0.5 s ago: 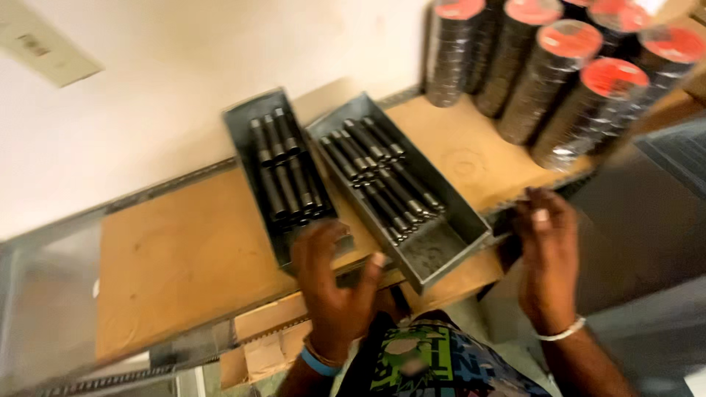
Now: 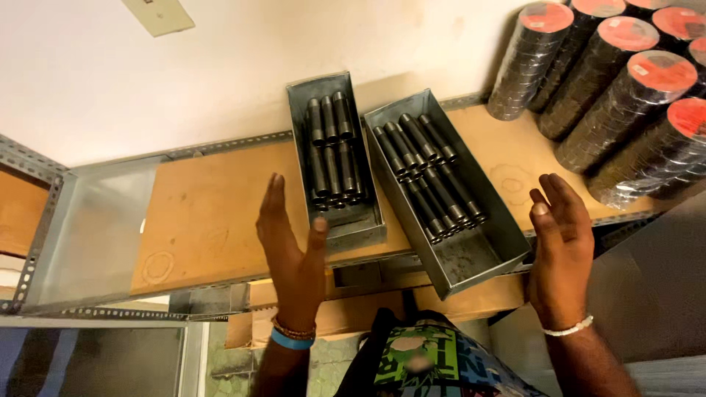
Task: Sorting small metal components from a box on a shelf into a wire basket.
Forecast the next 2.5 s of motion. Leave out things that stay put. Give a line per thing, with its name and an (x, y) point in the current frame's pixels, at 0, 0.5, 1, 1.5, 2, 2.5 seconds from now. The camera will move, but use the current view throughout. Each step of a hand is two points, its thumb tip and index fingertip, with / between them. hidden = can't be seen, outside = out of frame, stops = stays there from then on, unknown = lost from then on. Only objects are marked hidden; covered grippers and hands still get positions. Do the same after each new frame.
wide grey metal box of black threaded pipes: (443, 193) (443, 193) (449, 190) (480, 220) (519, 270) (506, 375)
left hand: (318, 219)/(281, 177) (355, 229)/(321, 191) (366, 234)/(335, 197) (383, 254)/(393, 265) (408, 247)/(431, 266) (417, 274)/(449, 297)
right hand: (541, 208)/(556, 179) (557, 248)/(539, 257) (531, 244)/(494, 226) (545, 297)/(547, 286) (606, 364)/(572, 325) outside

